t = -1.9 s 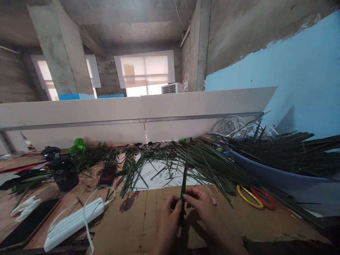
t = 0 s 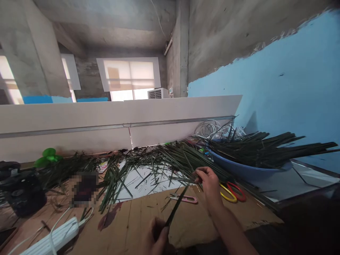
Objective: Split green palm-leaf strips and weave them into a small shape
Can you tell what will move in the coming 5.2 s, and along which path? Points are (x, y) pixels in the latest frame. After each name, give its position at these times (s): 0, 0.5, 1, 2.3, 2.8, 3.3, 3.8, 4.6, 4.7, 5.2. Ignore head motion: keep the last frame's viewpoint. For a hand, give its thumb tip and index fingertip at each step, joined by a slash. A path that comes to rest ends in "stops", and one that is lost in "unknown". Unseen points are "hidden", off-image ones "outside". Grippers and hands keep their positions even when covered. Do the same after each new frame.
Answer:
narrow green palm-leaf strip: (177, 204) (164, 208) (156, 203) (161, 204) (161, 207) (162, 209) (162, 210) (163, 212) stops
left hand: (170, 223)/(166, 232) (166, 213)/(163, 221) (160, 212)/(157, 220) (163, 203)/(161, 206) (160, 205)/(160, 209) (158, 203)/(158, 207) (160, 207)/(161, 211) (161, 208)/(160, 212) (161, 208)/(159, 212) (163, 210)/(161, 216)
right hand: (195, 169)/(197, 170) (168, 208)/(169, 211) (172, 176)/(175, 180) (162, 201)/(163, 202) (162, 206)/(163, 209) (162, 207)/(163, 211) (163, 210)/(165, 212) (164, 208)/(164, 212) (164, 210)/(165, 214) (165, 211)/(165, 216)

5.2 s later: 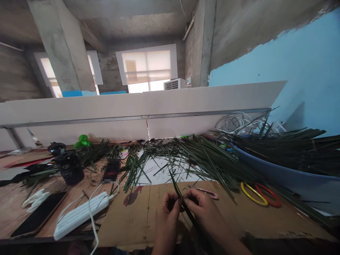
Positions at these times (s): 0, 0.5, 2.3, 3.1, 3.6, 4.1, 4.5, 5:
narrow green palm-leaf strip: (182, 200) (178, 197) (164, 193) (158, 199) (170, 190) (142, 171) (145, 168) (145, 168)
left hand: (182, 198)/(180, 203) (178, 193)/(175, 197) (163, 188)/(161, 193) (148, 173)/(145, 177) (173, 186)/(178, 193) (139, 174)/(140, 169) (160, 188)/(161, 189) (178, 168)/(180, 168)
right hand: (184, 200)/(184, 203) (183, 200)/(183, 206) (189, 187)/(186, 183) unknown

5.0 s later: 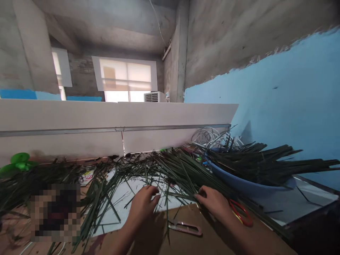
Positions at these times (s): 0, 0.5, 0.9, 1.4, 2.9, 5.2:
broad pointed green palm leaf: hidden (170, 179) (150, 174) (158, 171) (158, 174) (168, 173)
left hand: (157, 196)/(159, 195) (167, 183)/(168, 186) (153, 175)/(152, 180) (157, 181)/(157, 186) (156, 178)/(154, 185) unknown
right hand: (199, 194)/(200, 196) (178, 183)/(180, 188) (151, 183)/(155, 186) (154, 174)/(154, 175) (156, 171)/(157, 175) (174, 156)/(176, 158)

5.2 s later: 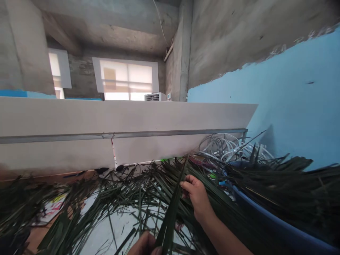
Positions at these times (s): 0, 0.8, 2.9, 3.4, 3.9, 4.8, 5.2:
broad pointed green palm leaf: (171, 216) (158, 216) (174, 215) (175, 214) (160, 217) (149, 229) (147, 231)
right hand: (181, 183)/(185, 185) (160, 206)/(160, 207) (182, 184)/(183, 185) (187, 179)/(189, 180) (164, 198)/(166, 203) (147, 231)/(149, 233) (145, 233)/(147, 232)

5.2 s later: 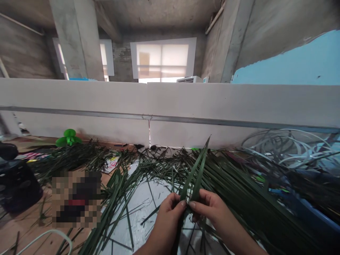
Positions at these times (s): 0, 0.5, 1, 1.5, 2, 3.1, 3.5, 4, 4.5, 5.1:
broad pointed green palm leaf: (188, 202) (185, 203) (185, 203) (184, 201) (184, 202) (184, 204) (181, 203) (183, 204) (179, 199) (183, 203)
left hand: (191, 201)/(185, 206) (191, 198)/(184, 204) (191, 197)/(183, 203) (187, 195)/(182, 200) (189, 197)/(182, 202) (186, 195)/(180, 201) (183, 194)/(178, 197) (185, 194)/(180, 196) (180, 191)/(176, 194) (186, 197)/(179, 196)
right hand: (188, 202)/(187, 202) (184, 207)/(185, 209) (183, 205)/(181, 207) (184, 204)/(181, 204) (183, 205)/(187, 212) (185, 203)/(190, 210) (180, 211)/(188, 218) (183, 203)/(186, 212) (184, 206)/(190, 217) (186, 200)/(188, 209)

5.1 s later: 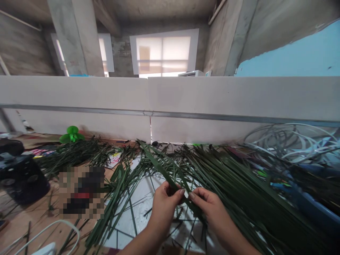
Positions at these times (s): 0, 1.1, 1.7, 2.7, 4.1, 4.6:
broad pointed green palm leaf: (184, 196) (180, 194) (192, 199) (194, 192) (192, 191) (188, 195)
left hand: (187, 191)/(181, 189) (184, 189)/(179, 187) (206, 236)/(206, 230) (195, 196)/(191, 204) (189, 190)/(186, 195) (189, 191)/(184, 198)
right hand: (187, 193)/(190, 202) (193, 188)/(195, 194) (192, 190)/(192, 191) (193, 191)/(189, 187) (193, 191)/(190, 193) (184, 197)/(181, 194)

